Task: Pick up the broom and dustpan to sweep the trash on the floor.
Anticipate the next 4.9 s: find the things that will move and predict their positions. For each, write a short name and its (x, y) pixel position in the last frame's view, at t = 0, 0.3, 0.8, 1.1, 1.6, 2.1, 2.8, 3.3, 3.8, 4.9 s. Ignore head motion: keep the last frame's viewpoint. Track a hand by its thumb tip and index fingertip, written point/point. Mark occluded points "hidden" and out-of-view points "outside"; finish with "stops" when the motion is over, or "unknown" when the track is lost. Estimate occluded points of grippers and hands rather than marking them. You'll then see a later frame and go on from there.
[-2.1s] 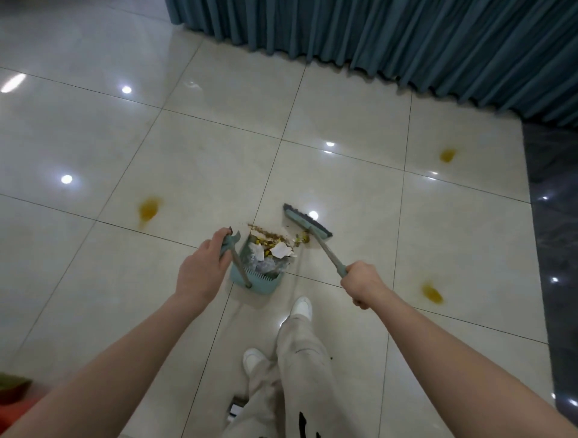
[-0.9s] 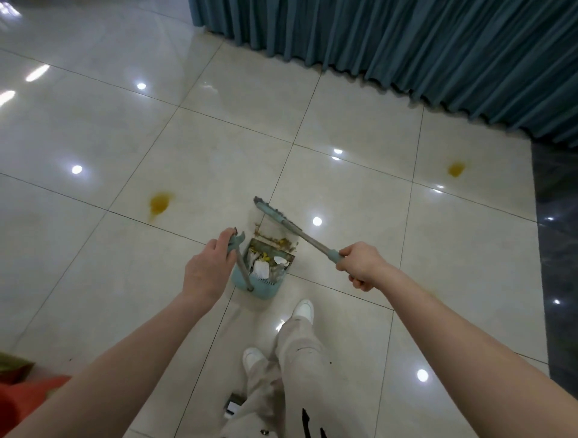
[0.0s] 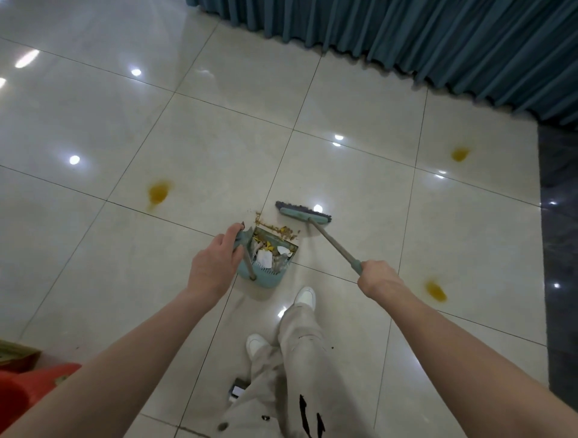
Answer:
teal long-handled dustpan: (262, 268) (264, 270) (265, 272) (262, 276) (259, 280) (257, 285) (247, 282) (246, 287) (243, 292) (199, 298)
teal broom with yellow-tipped handle: (332, 241) (330, 258) (340, 266) (341, 254) (339, 287) (332, 244) (322, 264) (337, 263) (308, 272) (269, 235)
pile of paper and food scraps: (269, 254) (271, 256) (274, 261) (270, 267) (267, 271) (265, 275) (254, 270) (253, 276) (250, 282) (203, 286)
left hand: (239, 244)/(238, 227) (244, 244)/(242, 226) (240, 245)/(237, 227) (238, 249)/(235, 231) (238, 252)/(236, 233) (224, 256)/(222, 241) (217, 259)/(213, 241) (216, 261)/(213, 242) (206, 276)/(204, 258) (155, 289)/(147, 269)
right hand: (370, 276)/(364, 273) (375, 300)/(367, 295) (399, 297)/(384, 290) (385, 290)/(377, 283) (406, 326)/(378, 310) (373, 279)/(363, 270) (383, 294)/(361, 285) (407, 295)/(394, 286) (335, 306)/(331, 303) (307, 266)/(306, 264)

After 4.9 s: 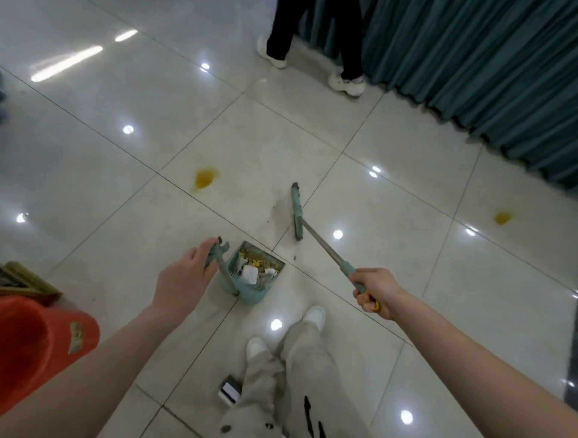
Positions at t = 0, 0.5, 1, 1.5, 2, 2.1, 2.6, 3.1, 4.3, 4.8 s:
teal long-handled dustpan: (248, 281) (245, 293) (245, 289) (242, 273) (252, 250) (253, 245) (259, 240) (263, 229) (255, 264) (250, 269)
teal broom with yellow-tipped handle: (322, 242) (314, 282) (294, 255) (313, 220) (314, 202) (315, 202) (333, 222) (324, 206) (346, 266) (338, 254)
pile of paper and food scraps: (255, 271) (253, 283) (252, 278) (248, 263) (256, 240) (257, 236) (264, 232) (268, 221) (262, 255) (255, 260)
left hand: (214, 261)/(212, 241) (211, 267)/(210, 248) (209, 264)/(208, 245) (208, 254)/(206, 234) (216, 237)/(212, 221) (217, 233)/(214, 218) (230, 217)/(227, 203) (236, 206)/(231, 193) (234, 246)/(234, 227) (221, 239)/(220, 222)
right hand: (353, 280)/(350, 279) (333, 315)/(330, 318) (302, 286)/(297, 286) (327, 266)/(324, 268) (335, 224)/(334, 226) (338, 233)/(335, 234) (384, 251)/(379, 250) (353, 228)/(348, 234) (384, 304)/(384, 305) (391, 284)/(389, 288)

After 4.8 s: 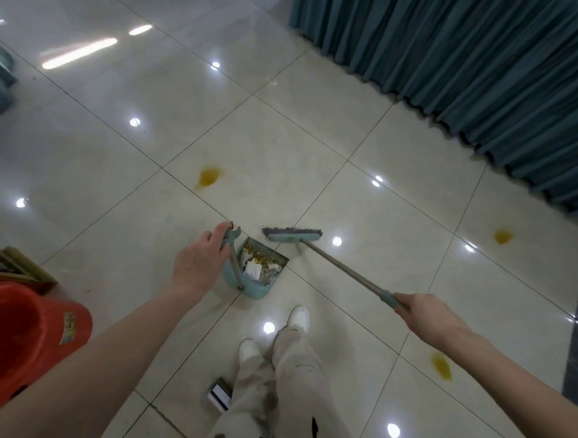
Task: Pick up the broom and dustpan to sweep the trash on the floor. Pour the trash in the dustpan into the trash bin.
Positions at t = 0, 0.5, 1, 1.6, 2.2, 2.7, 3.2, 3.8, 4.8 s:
teal long-handled dustpan: (253, 275) (251, 268) (252, 268) (248, 265) (243, 285) (241, 298) (239, 304) (196, 308) (145, 273)
teal broom with yellow-tipped handle: (342, 266) (332, 264) (337, 249) (323, 259) (336, 274) (341, 285) (331, 296) (289, 254) (161, 172)
pile of paper and food scraps: (259, 266) (257, 260) (259, 260) (254, 258) (250, 278) (248, 291) (246, 297) (201, 297) (139, 260)
left hand: (227, 243)/(227, 225) (229, 242)/(228, 224) (221, 235)/(220, 218) (220, 237)/(219, 219) (213, 269)/(212, 249) (211, 278)/(210, 258) (209, 282)/(208, 261) (142, 301)/(131, 278) outside
right hand: (395, 301)/(392, 305) (375, 299)/(372, 298) (388, 280)/(390, 285) (376, 285)/(376, 285) (381, 307)/(382, 308) (397, 326)/(398, 329) (392, 331)/(394, 336) (353, 279)/(340, 261) (220, 141)/(206, 136)

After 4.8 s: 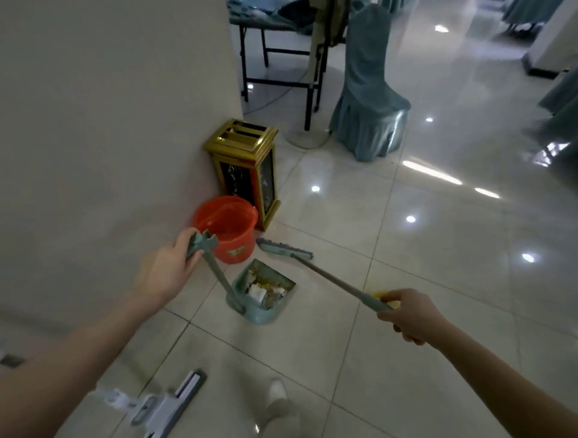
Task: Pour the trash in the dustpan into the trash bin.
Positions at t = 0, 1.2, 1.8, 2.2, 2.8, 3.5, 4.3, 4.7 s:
teal long-handled dustpan: (255, 298) (263, 212) (248, 165) (264, 168) (267, 172) (268, 171) (274, 171) (275, 168)
teal broom with yellow-tipped handle: (331, 278) (356, 187) (323, 165) (336, 170) (336, 185) (343, 168) (341, 174) (333, 178)
pile of paper and food scraps: (263, 291) (268, 206) (261, 175) (276, 175) (276, 176) (283, 181) (287, 182) (292, 179)
left hand: (201, 251)/(194, 233) (222, 157)/(209, 137) (236, 189)/(253, 163) (264, 194)/(268, 177) (269, 194)/(270, 179) (267, 190)/(274, 173) (271, 189)/(279, 175) (274, 186)/(282, 171)
right hand: (379, 313)/(381, 299) (407, 193)/(396, 186) (363, 173)/(358, 169) (379, 178)/(372, 176) (383, 197)/(382, 196) (398, 180)/(397, 181) (388, 192)/(386, 195) (385, 196)/(383, 199)

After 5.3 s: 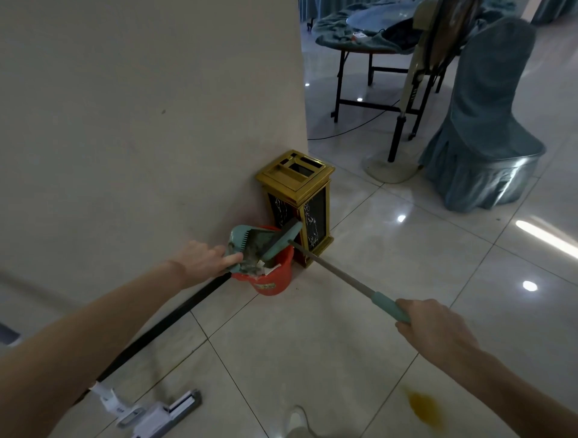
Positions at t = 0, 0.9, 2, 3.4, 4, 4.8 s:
teal long-handled dustpan: (247, 247) (242, 248) (248, 247) (234, 271) (179, 338) (125, 370)
teal broom with yellow-tipped handle: (334, 269) (331, 271) (319, 276) (345, 282) (278, 296) (209, 341)
left hand: (231, 267)/(245, 250) (227, 262)/(241, 246) (234, 259)/(245, 245) (202, 258)/(203, 237) (116, 298)/(107, 281) (99, 334)/(105, 315)
right hand: (399, 315)/(398, 313) (396, 323)/(395, 321) (382, 321)/(381, 322) (416, 317)/(412, 312) (358, 324)/(355, 317) (268, 374)/(271, 371)

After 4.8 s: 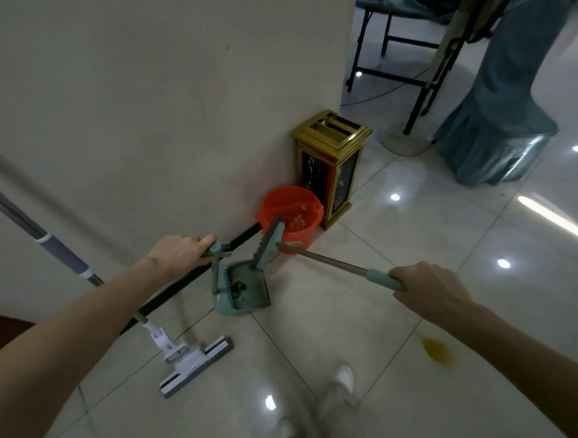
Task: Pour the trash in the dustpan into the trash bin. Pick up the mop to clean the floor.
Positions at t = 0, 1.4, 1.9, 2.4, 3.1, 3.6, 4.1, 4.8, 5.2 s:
teal long-handled dustpan: (237, 287) (246, 263) (240, 255) (232, 246) (237, 255) (242, 255) (242, 242) (239, 246) (239, 246)
teal broom with yellow-tipped handle: (325, 260) (288, 252) (262, 233) (244, 219) (241, 218) (242, 222) (244, 206) stops
left hand: (213, 253)/(212, 238) (224, 204)/(235, 195) (198, 202)/(209, 192) (211, 165)/(207, 164) (223, 184)/(217, 164) (229, 181)/(226, 166) (228, 168)/(225, 156) (180, 167)/(178, 158) (85, 185)/(75, 176)
right hand: (394, 283)/(393, 282) (274, 201)/(275, 197) (220, 164)/(222, 159) (190, 143)/(195, 140) (192, 133)/(200, 132) (198, 127)/(208, 127) (199, 118)/(207, 106) (178, 107)/(179, 91) (78, 142)/(66, 135)

